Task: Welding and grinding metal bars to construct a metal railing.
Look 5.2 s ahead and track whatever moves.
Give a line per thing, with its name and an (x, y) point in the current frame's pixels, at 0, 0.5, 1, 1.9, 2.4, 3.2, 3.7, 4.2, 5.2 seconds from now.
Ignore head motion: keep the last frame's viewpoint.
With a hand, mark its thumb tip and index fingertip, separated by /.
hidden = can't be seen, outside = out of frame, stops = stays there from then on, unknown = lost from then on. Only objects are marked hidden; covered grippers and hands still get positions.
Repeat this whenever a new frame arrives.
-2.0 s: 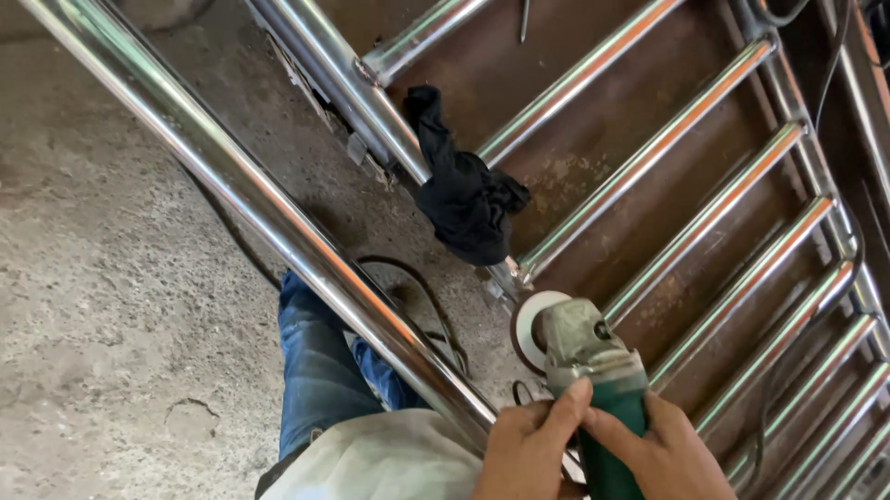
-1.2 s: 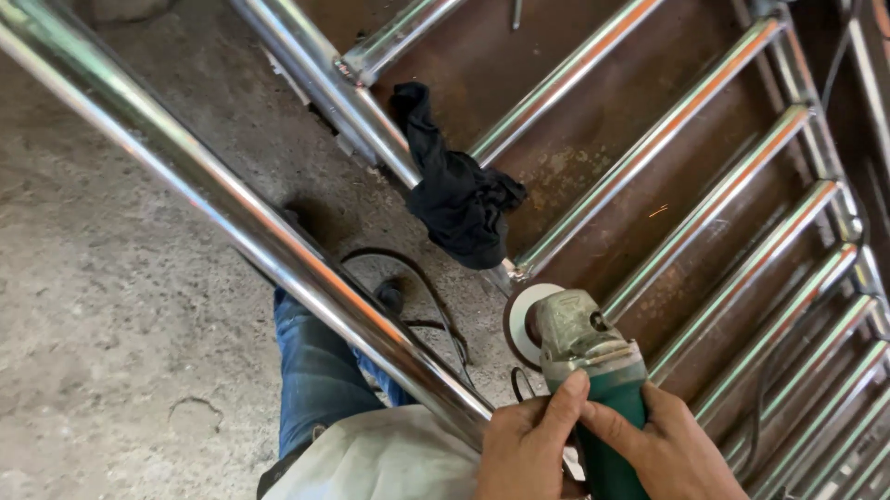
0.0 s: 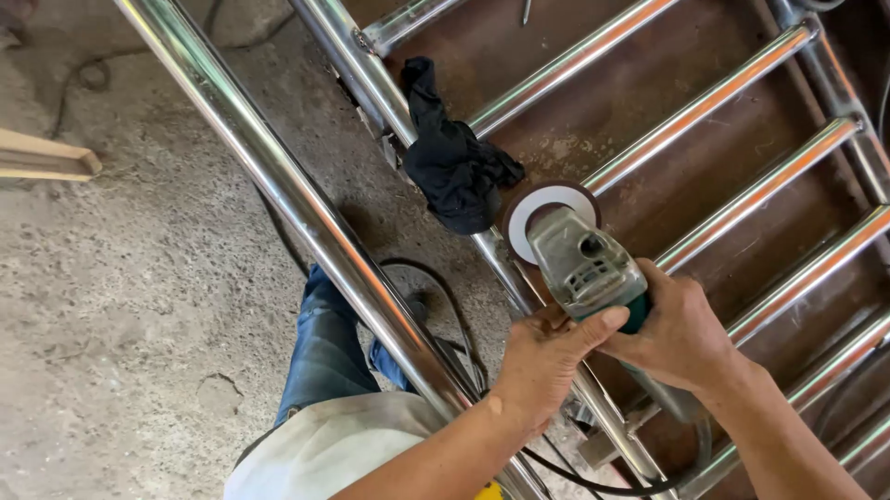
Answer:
green angle grinder: (601, 282) (597, 276) (600, 273) (597, 278) (592, 276) (599, 321) (594, 319) (589, 315) (595, 362)
left hand: (614, 322)/(605, 310) (610, 314)/(604, 304) (610, 309)/(604, 303) (604, 310)/(601, 306) (600, 309)/(597, 302) (586, 314)/(607, 352) (582, 311)/(599, 353) (574, 302)/(600, 352) (585, 356)/(593, 391)
right hand: (594, 339)/(609, 279) (592, 331)/(605, 269) (591, 333)/(603, 269) (588, 330)/(607, 265) (583, 331)/(601, 266) (586, 354)/(620, 353) (583, 351)/(620, 363) (581, 347)/(625, 369) (579, 397)/(612, 393)

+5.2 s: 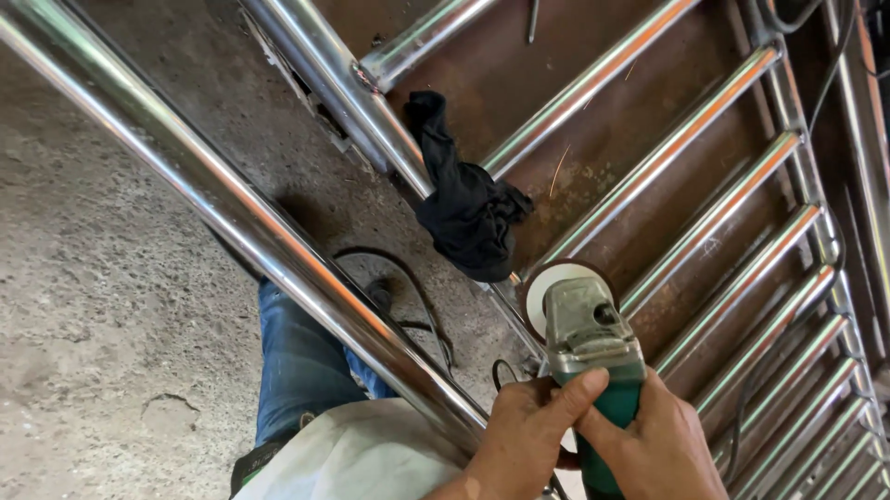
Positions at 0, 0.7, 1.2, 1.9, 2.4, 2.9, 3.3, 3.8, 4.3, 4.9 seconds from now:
green angle grinder: (601, 381) (651, 439) (685, 461) (717, 399) (668, 367) (698, 367) (719, 378) stops
black cloth: (466, 206) (477, 187) (512, 236) (501, 265) (494, 242) (523, 244) (522, 244) (475, 104) (516, 150) (516, 150)
yellow-handled hammer: hidden outside outside outside outside outside outside outside (628, 393) (572, 419)
small metal punch rod: (533, 19) (533, 19) (533, 19) (533, 19) (533, 19) (533, 19) (533, 19) (533, 19) (521, 50) (573, 236)
left hand: (590, 375)/(596, 402) (454, 238)/(461, 215) (512, 295)/(512, 266) (659, 459)/(617, 424) (489, 297)/(508, 254) (400, 60)/(392, 2) outside outside (500, 81)/(469, 78) (524, 233)/(532, 216)
right hand: (580, 406)/(610, 394) (611, 450)/(624, 443) (693, 456)/(646, 406) (664, 379)/(657, 381) (644, 366)/(643, 383) (658, 373)/(681, 390) (502, 275)/(532, 265) (437, 142)/(466, 129) (562, 409)/(551, 400) (511, 468)/(508, 454)

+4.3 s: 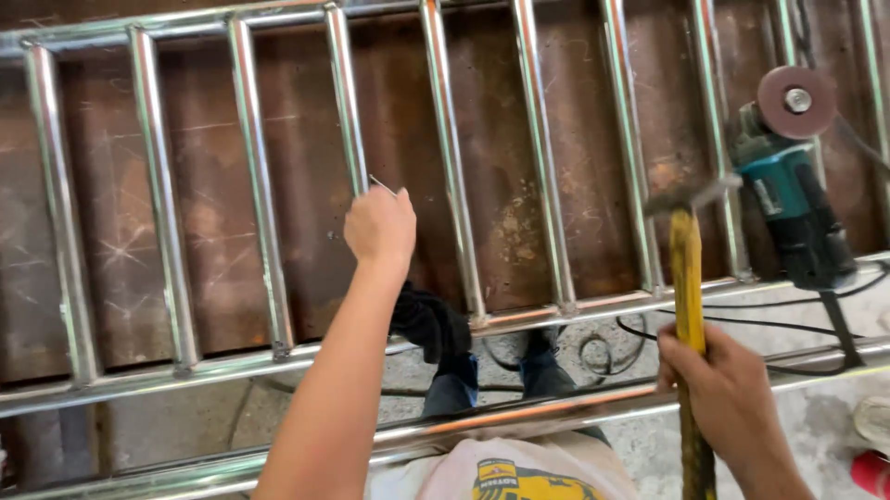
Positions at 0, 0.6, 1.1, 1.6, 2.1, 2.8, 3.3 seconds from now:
yellow-handled hammer: (688, 306) (681, 344) (665, 332) (631, 329) (648, 304) (651, 315) (642, 323)
small metal punch rod: (384, 186) (527, 278) (552, 306) (550, 306) (548, 293) (563, 289) hidden
left hand: (398, 196)/(384, 215) (508, 282)/(501, 264) (532, 303)/(530, 293) (528, 306)/(533, 293) (531, 293)/(533, 279) (537, 295)/(540, 285) (547, 292)/(551, 294)
right hand: (665, 345)/(656, 340) (683, 404)/(675, 393) (672, 379)/(667, 371) (644, 358)/(671, 365) (656, 343)/(673, 360) (659, 351)/(673, 372) (645, 356)/(665, 371)

